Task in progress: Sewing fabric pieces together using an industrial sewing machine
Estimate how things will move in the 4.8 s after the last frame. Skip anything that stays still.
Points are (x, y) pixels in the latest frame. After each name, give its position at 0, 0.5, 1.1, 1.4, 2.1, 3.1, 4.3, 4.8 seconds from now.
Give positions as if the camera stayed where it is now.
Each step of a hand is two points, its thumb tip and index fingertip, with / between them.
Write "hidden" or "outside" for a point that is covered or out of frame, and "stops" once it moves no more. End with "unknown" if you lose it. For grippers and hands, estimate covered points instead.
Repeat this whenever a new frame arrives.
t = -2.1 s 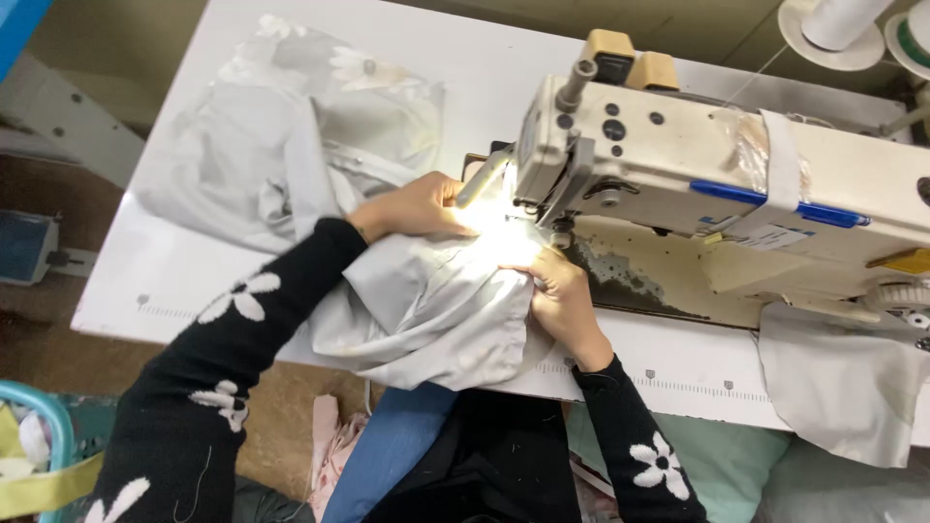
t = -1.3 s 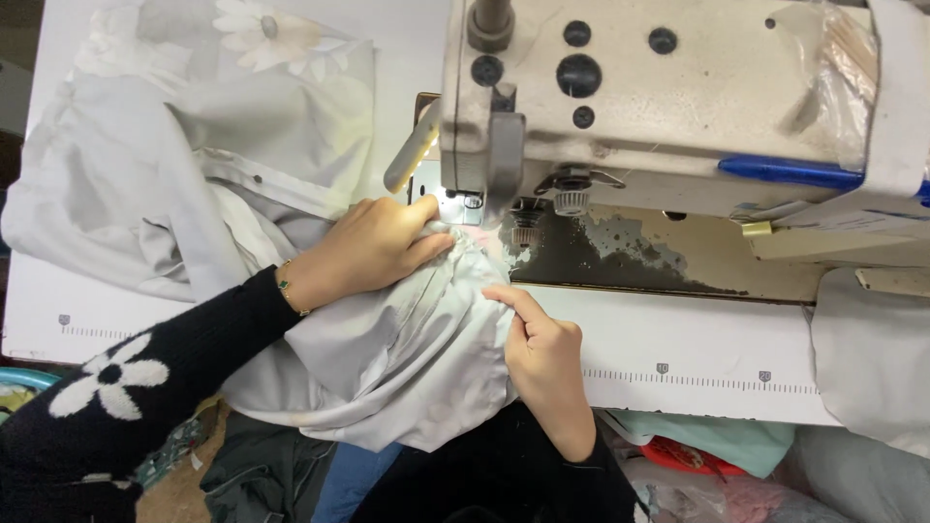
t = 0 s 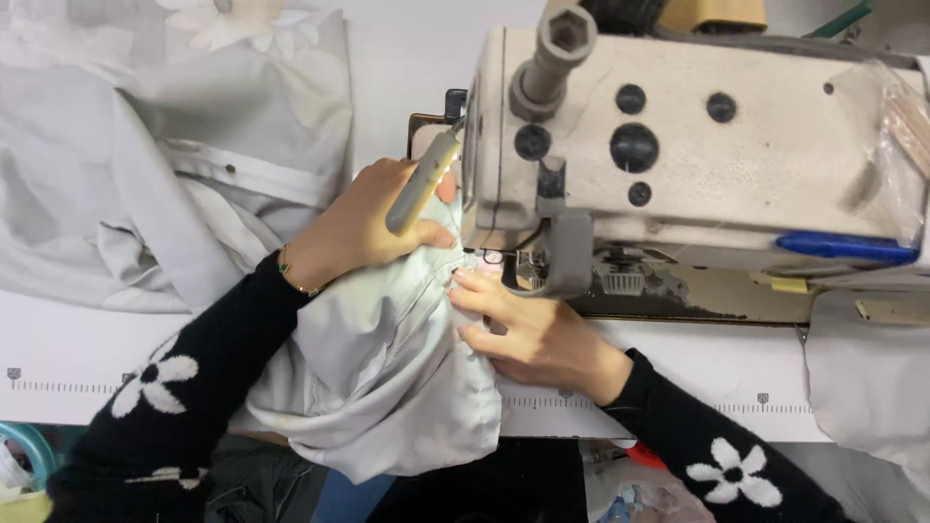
light gray floral garment: (247, 218) (244, 179) (262, 174) (269, 197) (242, 236) (245, 223) (204, 218) (226, 217)
left hand: (451, 246)/(438, 204) (459, 182)/(453, 158) (460, 178)/(444, 146) (462, 438)/(443, 352) (483, 326)/(456, 293) (487, 374)/(470, 341) (453, 335)/(438, 336) (457, 307)/(479, 290)
right hand: (476, 342)/(470, 338) (471, 324)/(462, 317) (495, 313)/(468, 297) (467, 343)/(464, 304) (410, 446)/(417, 416) (505, 380)/(501, 375) (525, 326)/(503, 320) (454, 442)/(436, 412)

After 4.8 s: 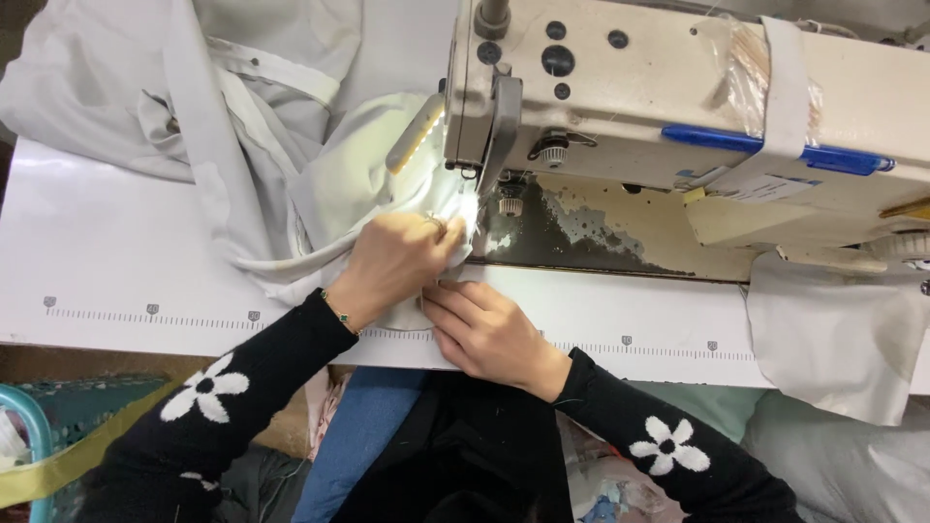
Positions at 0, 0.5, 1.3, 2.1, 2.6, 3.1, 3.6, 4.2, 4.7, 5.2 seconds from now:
light gray floral garment: (262, 131) (263, 129) (252, 120) (249, 126) (253, 124) (253, 118) (240, 108) (230, 124) (213, 126) (187, 147)
left hand: (440, 236)/(459, 222) (448, 236)/(449, 233) (464, 239)/(453, 209) (466, 236)/(434, 231) (460, 228)/(446, 240) (463, 265)/(453, 249) (449, 233)/(455, 217) (445, 206)/(448, 190) (230, 212)/(249, 194) (332, 239)/(332, 235)
right hand: (433, 329)/(419, 307) (438, 321)/(430, 311) (475, 228)/(463, 214) (315, 388)/(339, 352) (321, 386)/(339, 350) (464, 244)/(464, 241) (463, 250)/(454, 237) (463, 239)/(449, 218) (470, 254)/(463, 239) (402, 324)/(391, 294)

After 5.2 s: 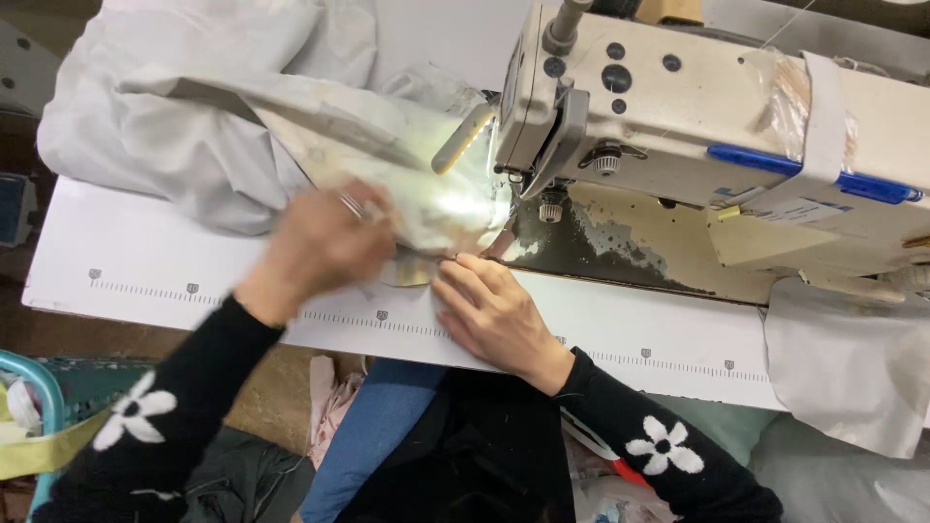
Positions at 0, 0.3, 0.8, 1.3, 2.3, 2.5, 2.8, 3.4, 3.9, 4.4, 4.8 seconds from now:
light gray floral garment: (264, 128) (264, 120) (265, 115) (271, 114) (283, 112) (277, 107) (283, 111) (274, 129) (251, 134) (247, 120) (259, 113)
left hand: (385, 223)/(385, 220) (415, 197)/(424, 198) (452, 215)/(469, 186) (481, 207)/(482, 206) (497, 261)/(498, 228) (503, 251)/(482, 238) (479, 227)/(476, 220) (477, 202)/(482, 187) (407, 210)/(422, 205) (477, 174)/(466, 155) (484, 206)/(476, 213)
right hand: (438, 311)/(431, 281) (436, 315)/(442, 297) (354, 348)/(356, 305) (358, 356)/(374, 332) (515, 225)/(513, 219) (505, 242)/(498, 230) (499, 254)/(489, 241) (499, 235)/(485, 218) (445, 290)/(439, 280) (407, 323)/(405, 276) (419, 340)/(414, 291)

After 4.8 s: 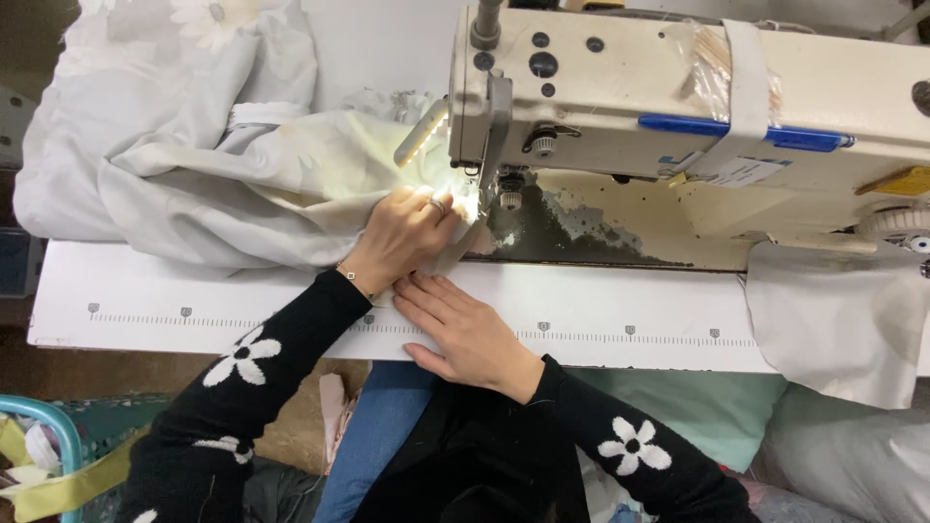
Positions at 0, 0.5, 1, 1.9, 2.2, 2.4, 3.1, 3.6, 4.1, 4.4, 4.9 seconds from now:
light gray floral garment: (225, 148) (235, 149) (237, 146) (217, 164) (248, 165) (213, 151) (222, 166) (244, 164) (253, 159) (253, 160) (240, 156)
left hand: (453, 211)/(447, 219) (456, 226)/(452, 232) (474, 245)/(459, 227) (257, 264)/(251, 214) unknown
right hand: (403, 347)/(393, 300) (420, 325)/(419, 309) (478, 232)/(470, 222) (409, 312)/(399, 299) (372, 311)/(366, 269) (374, 326)/(368, 283) (387, 334)/(377, 303) (412, 316)/(408, 286) (410, 330)/(404, 300) (410, 332)/(407, 303) (467, 247)/(454, 234)

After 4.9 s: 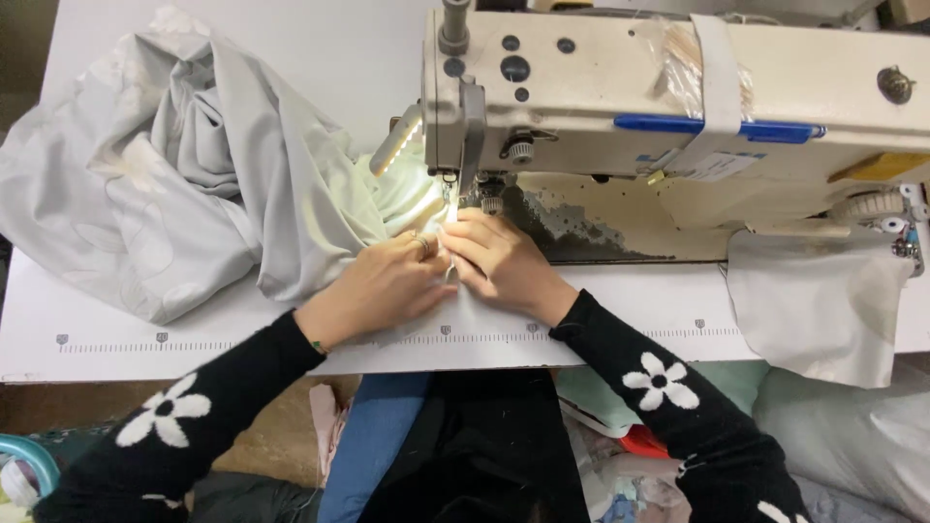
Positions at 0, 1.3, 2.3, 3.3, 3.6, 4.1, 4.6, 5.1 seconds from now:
light gray floral garment: (211, 177) (190, 198) (207, 187) (207, 192) (202, 197) (206, 194) (212, 189) (204, 196)
left hand: (451, 275)/(438, 262) (443, 235)/(438, 214) (453, 236)/(453, 239) (447, 240)/(442, 221) (444, 231)/(442, 214) (437, 224)/(429, 234) (442, 238)/(438, 234) (436, 233)/(442, 216)
right hand: (454, 255)/(440, 243) (455, 249)/(440, 228) (444, 295)/(453, 274) (454, 259)/(445, 231) (458, 256)/(449, 231) (427, 313)/(419, 284) (453, 257)/(447, 248) (452, 239)/(445, 230)

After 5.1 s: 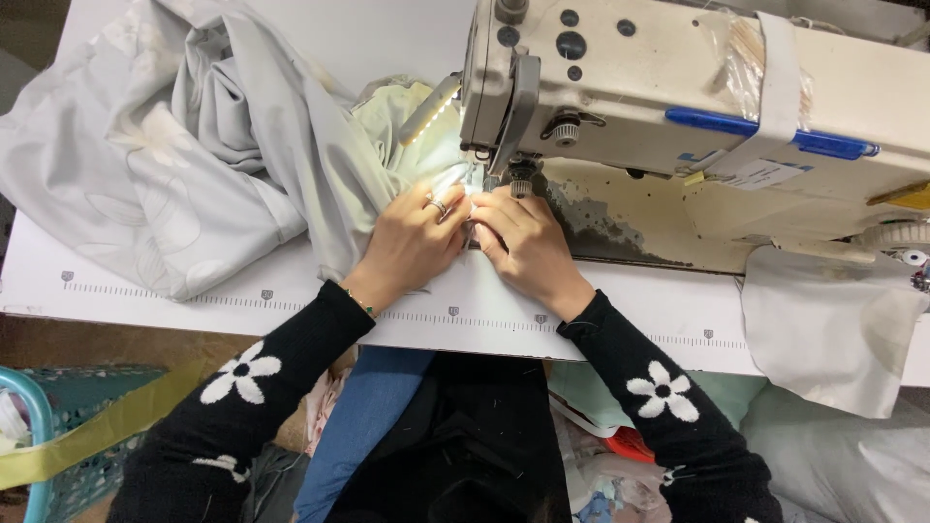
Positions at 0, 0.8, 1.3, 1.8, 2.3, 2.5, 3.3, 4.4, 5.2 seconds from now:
light gray floral garment: (232, 153) (211, 167) (215, 162) (224, 143) (243, 147) (243, 146) (237, 139) (228, 166) (235, 165)
left hand: (460, 218)/(468, 201) (289, 183)/(307, 179) (425, 263)/(426, 240) (442, 205)/(447, 194) (462, 214)/(456, 220) (461, 230)/(453, 225) (442, 214)/(461, 204) (398, 190)/(426, 173) (464, 216)/(447, 215)
right hand: (477, 226)/(470, 215) (424, 270)/(416, 235) (364, 352)/(360, 317) (409, 311)/(405, 288) (415, 313)/(407, 284) (428, 303)/(424, 288) (475, 232)/(468, 222) (423, 299)/(420, 274) (430, 305)/(424, 280)

